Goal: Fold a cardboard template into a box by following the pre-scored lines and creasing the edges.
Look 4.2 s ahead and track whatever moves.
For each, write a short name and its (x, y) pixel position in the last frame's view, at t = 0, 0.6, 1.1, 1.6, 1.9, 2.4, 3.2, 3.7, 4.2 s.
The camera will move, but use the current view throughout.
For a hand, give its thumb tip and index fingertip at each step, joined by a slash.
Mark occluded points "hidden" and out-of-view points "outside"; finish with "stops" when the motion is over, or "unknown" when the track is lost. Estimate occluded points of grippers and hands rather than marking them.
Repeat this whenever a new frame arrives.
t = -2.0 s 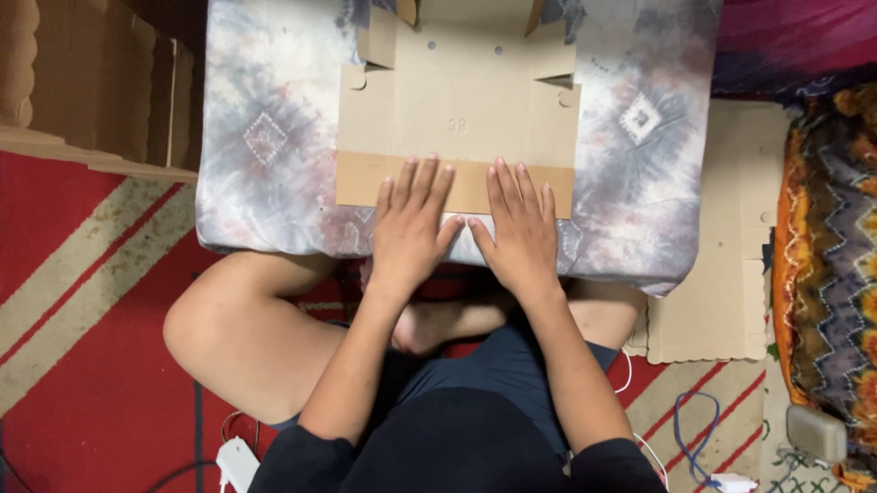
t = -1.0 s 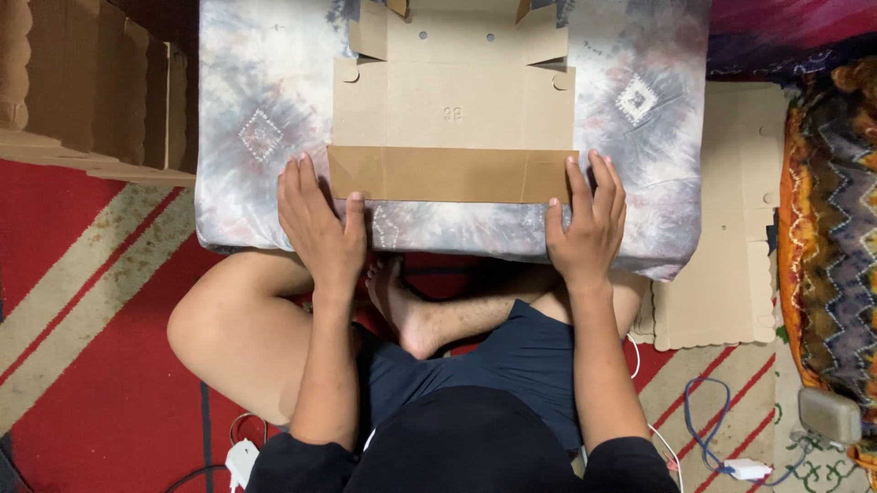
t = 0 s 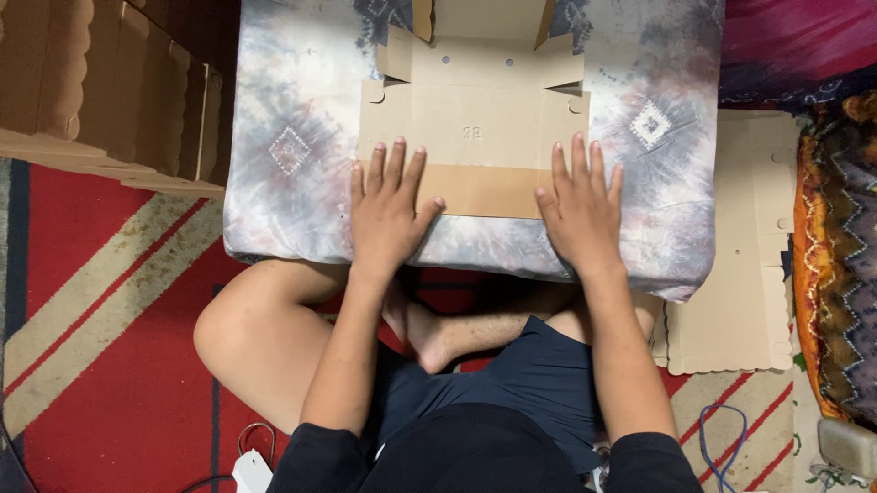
left hand: (443, 202)/(421, 151) (422, 195)/(399, 153) (490, 210)/(483, 166) (467, 216)/(458, 163) (430, 200)/(409, 151) (455, 206)/(450, 171) (408, 192)/(405, 151) (391, 190)/(377, 145) (476, 219)/(472, 173)
right hand: (536, 191)/(555, 150) (552, 188)/(567, 156) (491, 199)/(484, 160) (469, 213)/(481, 164) (506, 216)/(526, 164) (506, 205)/(502, 169) (514, 210)/(543, 158) (549, 190)/(558, 155) (481, 206)/(484, 165)

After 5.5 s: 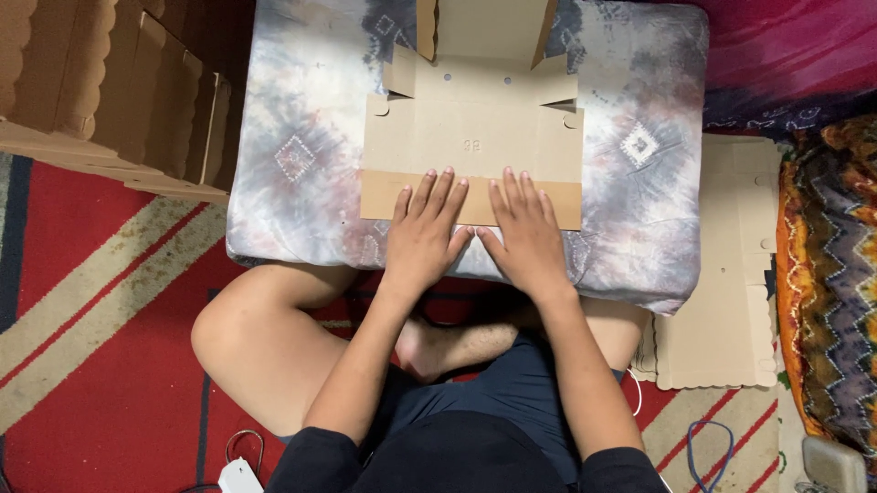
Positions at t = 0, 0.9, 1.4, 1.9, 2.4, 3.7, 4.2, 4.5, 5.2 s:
left hand: (471, 230)/(465, 182) (473, 227)/(473, 188) (480, 224)/(472, 185) (479, 224)/(470, 187) (479, 221)/(470, 190) (468, 227)/(469, 191) (466, 220)/(464, 190) (463, 231)/(460, 188) (401, 223)/(366, 175)
right hand: (478, 231)/(489, 184) (495, 232)/(505, 184) (494, 232)/(503, 185) (483, 230)/(485, 196) (485, 221)/(487, 196) (498, 217)/(494, 189) (502, 218)/(506, 189) (511, 218)/(513, 185) (535, 221)/(560, 180)

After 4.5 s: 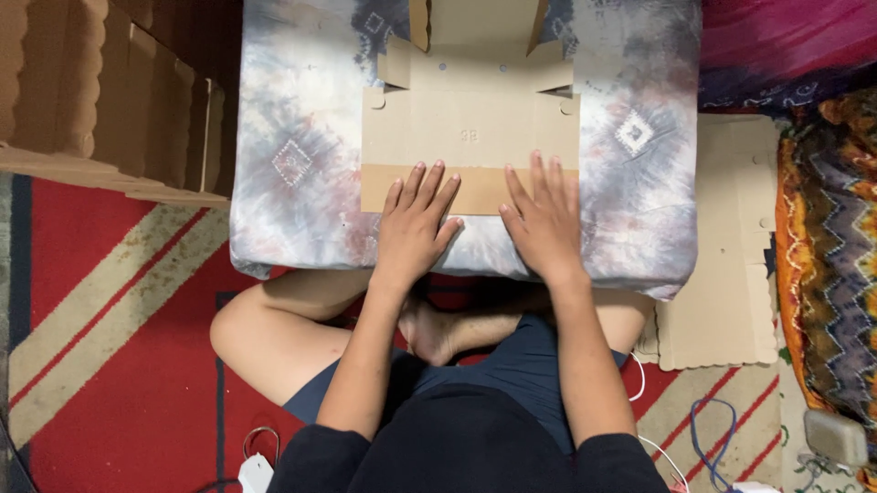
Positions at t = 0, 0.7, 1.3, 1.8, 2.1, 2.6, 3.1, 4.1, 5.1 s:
brown cardboard box template: (470, 120) (462, 130) (457, 136) (462, 135) (461, 132) (457, 136) (457, 134) (458, 135) (457, 121)
left hand: (457, 221)/(453, 177) (394, 216)/(356, 170) (457, 224)/(444, 179) (434, 228)/(424, 181) (423, 230)/(409, 178) (456, 228)/(449, 184) (430, 230)/(417, 184) (465, 230)/(459, 190) (458, 216)/(448, 172)
right hand: (506, 205)/(506, 171) (530, 206)/(554, 164) (467, 229)/(475, 183) (508, 224)/(533, 175) (518, 218)/(545, 174) (469, 231)/(465, 190) (492, 227)/(510, 181) (476, 229)/(476, 193) (471, 216)/(478, 174)

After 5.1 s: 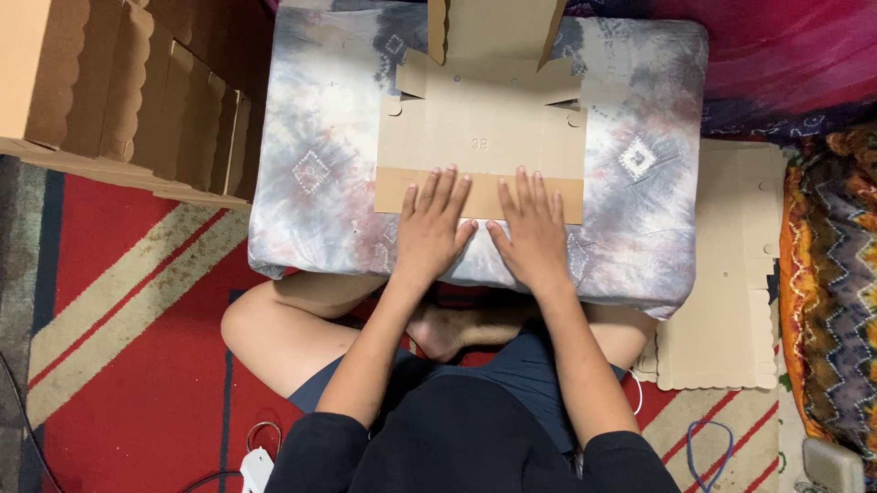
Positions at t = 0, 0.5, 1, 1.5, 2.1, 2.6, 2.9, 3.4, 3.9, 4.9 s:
left hand: (475, 223)/(467, 178) (411, 217)/(385, 174) (475, 227)/(479, 189) (449, 228)/(419, 179) (412, 216)/(368, 171) (478, 218)/(474, 179) (474, 218)/(464, 174) (401, 210)/(366, 173) (469, 214)/(461, 169) (401, 216)/(366, 170)
right hand: (488, 224)/(497, 182) (550, 222)/(578, 182) (478, 229)/(477, 191) (498, 228)/(532, 183) (551, 221)/(583, 180) (480, 213)/(483, 175) (486, 217)/(511, 170) (549, 214)/(584, 178) (479, 216)/(482, 174) (550, 218)/(586, 178)

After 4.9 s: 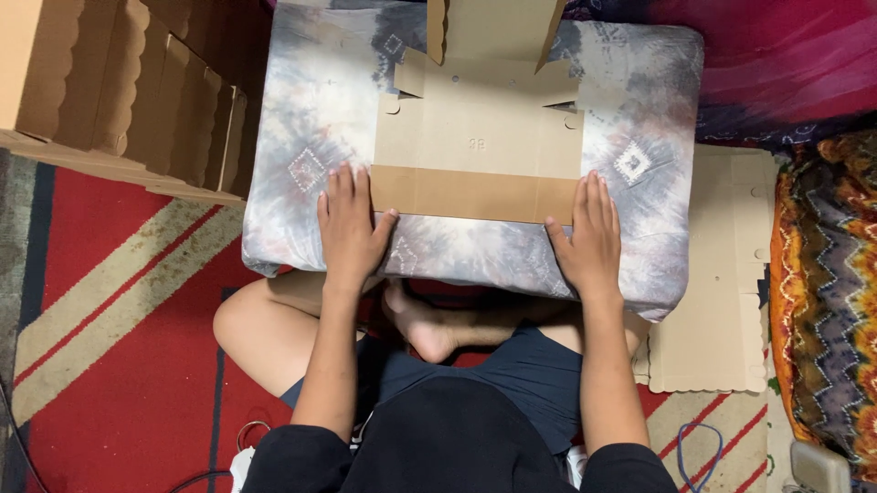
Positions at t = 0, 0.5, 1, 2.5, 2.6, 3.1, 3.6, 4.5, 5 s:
left hand: (396, 214)/(361, 168) (479, 220)/(487, 181) (479, 221)/(482, 182) (445, 222)/(427, 174) (437, 224)/(418, 177) (441, 223)/(438, 178) (478, 219)/(466, 176) (407, 221)/(372, 168) (475, 224)/(471, 181)
right hand: (545, 219)/(581, 180) (482, 219)/(490, 174) (481, 218)/(495, 176) (504, 226)/(531, 182) (519, 229)/(549, 187) (496, 225)/(505, 180) (473, 223)/(484, 177) (564, 216)/(570, 184) (480, 222)/(478, 184)

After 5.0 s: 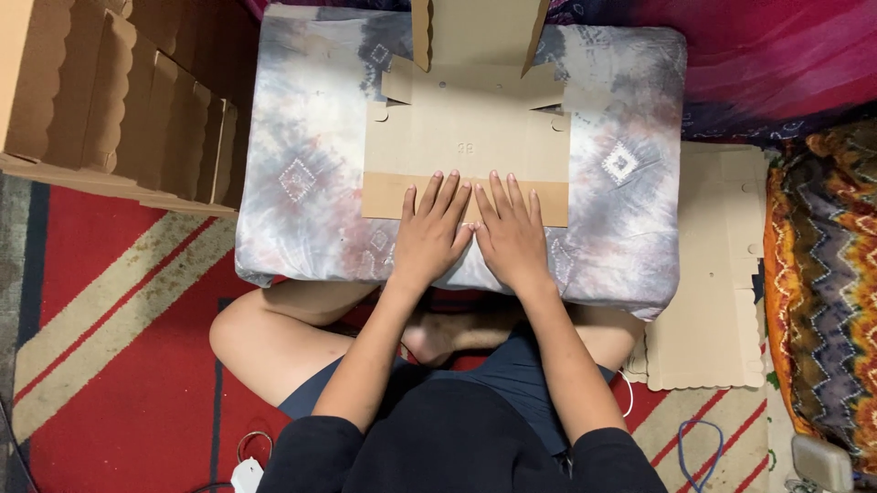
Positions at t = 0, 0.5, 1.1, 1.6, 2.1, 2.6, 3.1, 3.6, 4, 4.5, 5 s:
left hand: (473, 228)/(468, 186) (436, 218)/(410, 174) (414, 217)/(402, 190) (468, 220)/(462, 180) (407, 213)/(376, 175) (448, 218)/(434, 175) (464, 225)/(451, 181) (400, 220)/(362, 182) (452, 214)/(440, 172) (463, 224)/(435, 172) (388, 201)/(347, 168)
right hand: (477, 226)/(474, 189) (515, 226)/(545, 184) (540, 214)/(553, 181) (469, 219)/(487, 181) (533, 222)/(566, 187) (476, 222)/(486, 176) (487, 227)/(510, 180) (551, 224)/(589, 186) (488, 218)/(500, 172) (495, 220)/(516, 177) (553, 216)/(587, 177)

